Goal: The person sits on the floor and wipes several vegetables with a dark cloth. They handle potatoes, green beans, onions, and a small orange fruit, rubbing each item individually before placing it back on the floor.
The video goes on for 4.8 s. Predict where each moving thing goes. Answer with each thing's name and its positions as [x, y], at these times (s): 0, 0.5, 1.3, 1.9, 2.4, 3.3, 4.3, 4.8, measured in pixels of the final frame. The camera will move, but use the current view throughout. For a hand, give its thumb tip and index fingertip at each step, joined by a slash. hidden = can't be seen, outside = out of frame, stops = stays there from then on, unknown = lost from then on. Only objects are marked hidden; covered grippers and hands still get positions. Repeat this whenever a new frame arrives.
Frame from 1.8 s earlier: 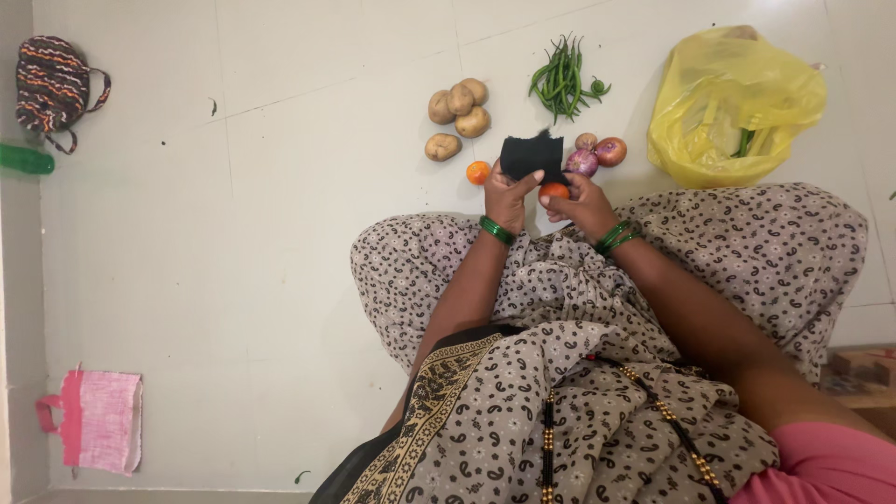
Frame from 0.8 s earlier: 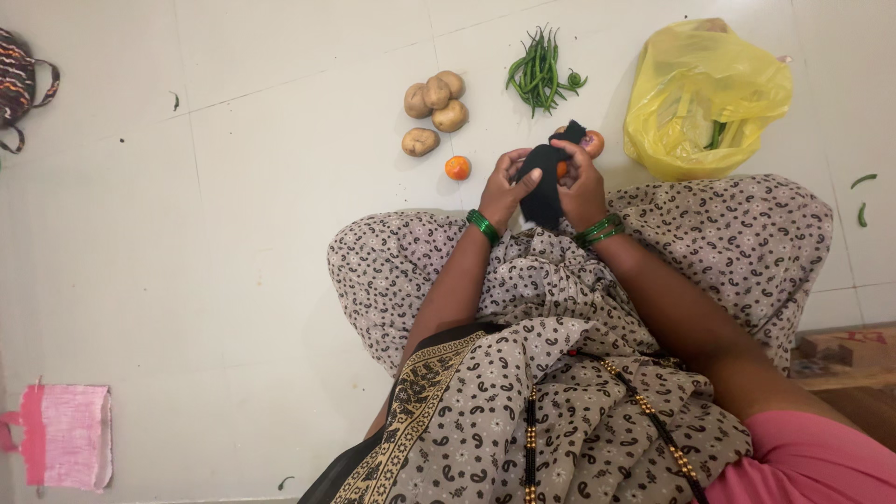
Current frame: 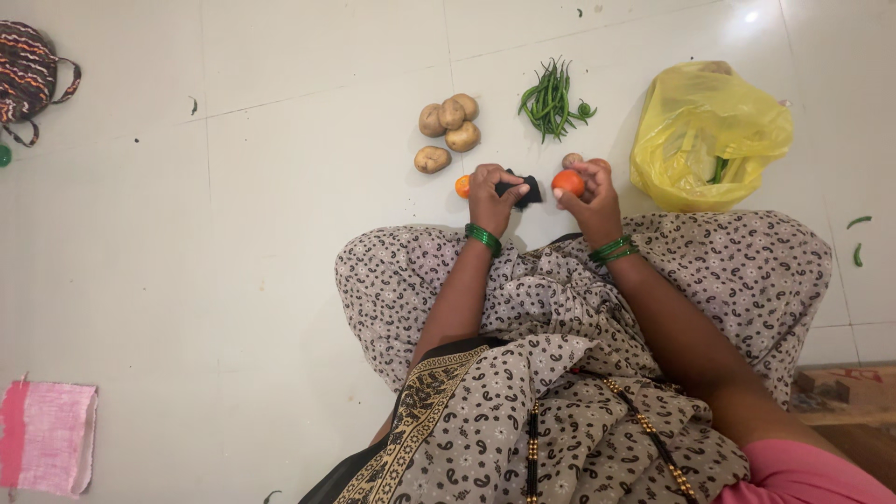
dark cloth: [524, 190] [529, 179] [510, 184] [525, 178] [539, 175] [544, 168] [540, 193] [558, 214]
red-orange tomato: [567, 183] [536, 210] [542, 194] [541, 196] [547, 192] [540, 194] [552, 198] [552, 201]
left hand: [526, 187]/[514, 181] [527, 190]/[524, 172] [508, 176]/[495, 179] [524, 185]/[520, 186] [527, 186]/[537, 178] [526, 175]/[542, 170] [563, 201]/[562, 189] [567, 208]/[554, 194]
right hand: [558, 192]/[575, 164] [536, 216]/[554, 174] [529, 210]/[549, 178] [529, 213]/[542, 180] [535, 207]/[549, 174] [536, 208]/[548, 175] [562, 199]/[559, 175] [577, 195]/[575, 175]

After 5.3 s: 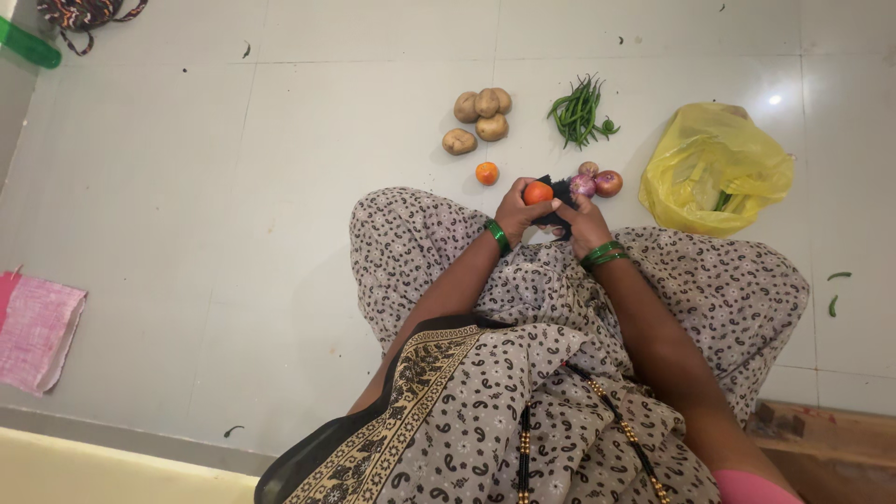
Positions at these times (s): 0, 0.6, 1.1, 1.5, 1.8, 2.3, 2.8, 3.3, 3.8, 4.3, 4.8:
dark cloth: [559, 202] [600, 180] [557, 189] [567, 183] [575, 180] [561, 177] [558, 180] [559, 178] [580, 177] [567, 177] [562, 174]
red-orange tomato: [538, 195] [551, 200] [553, 196] [555, 194] [555, 186] hidden hidden hidden [565, 190] [549, 185] [546, 181]
left hand: [556, 203]/[543, 186] [560, 209]/[557, 189] [563, 211]/[559, 185] [558, 197]/[561, 176] [548, 183]/[558, 177] [556, 192]/[558, 189] [548, 187]/[550, 180] [548, 191]/[551, 181] [562, 199]/[566, 180] [559, 187]/[557, 171] [554, 187]/[551, 168]
right hand: [556, 200]/[553, 198] [602, 180]/[615, 173] [560, 207]/[564, 184] [576, 196]/[577, 178] [575, 192]/[585, 170] [565, 191]/[572, 172] [562, 198]/[565, 178] [567, 196]/[563, 174] [583, 188]/[585, 172] [574, 189]/[576, 172] [571, 189]/[570, 170]

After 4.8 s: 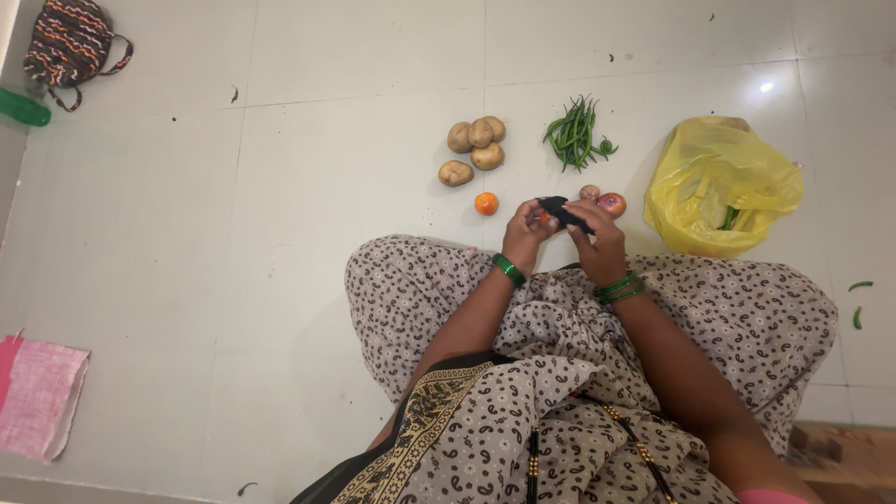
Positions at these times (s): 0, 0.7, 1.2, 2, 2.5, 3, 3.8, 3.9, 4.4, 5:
red-orange tomato: [547, 217] [557, 218] hidden hidden [546, 209] [543, 209] [562, 227] stops
left hand: [556, 222]/[551, 203] [559, 219]/[556, 205] [545, 211]/[541, 210] [554, 219]/[547, 211] [552, 222]/[550, 200] [550, 223]/[545, 202] [563, 238]/[560, 210] stops
right hand: [573, 226]/[570, 209] [580, 212]/[581, 195] [571, 223]/[568, 203] [581, 219]/[570, 202] [575, 223]/[569, 207] [573, 225]/[566, 211] [592, 218]/[584, 202] [583, 221]/[576, 208] stops

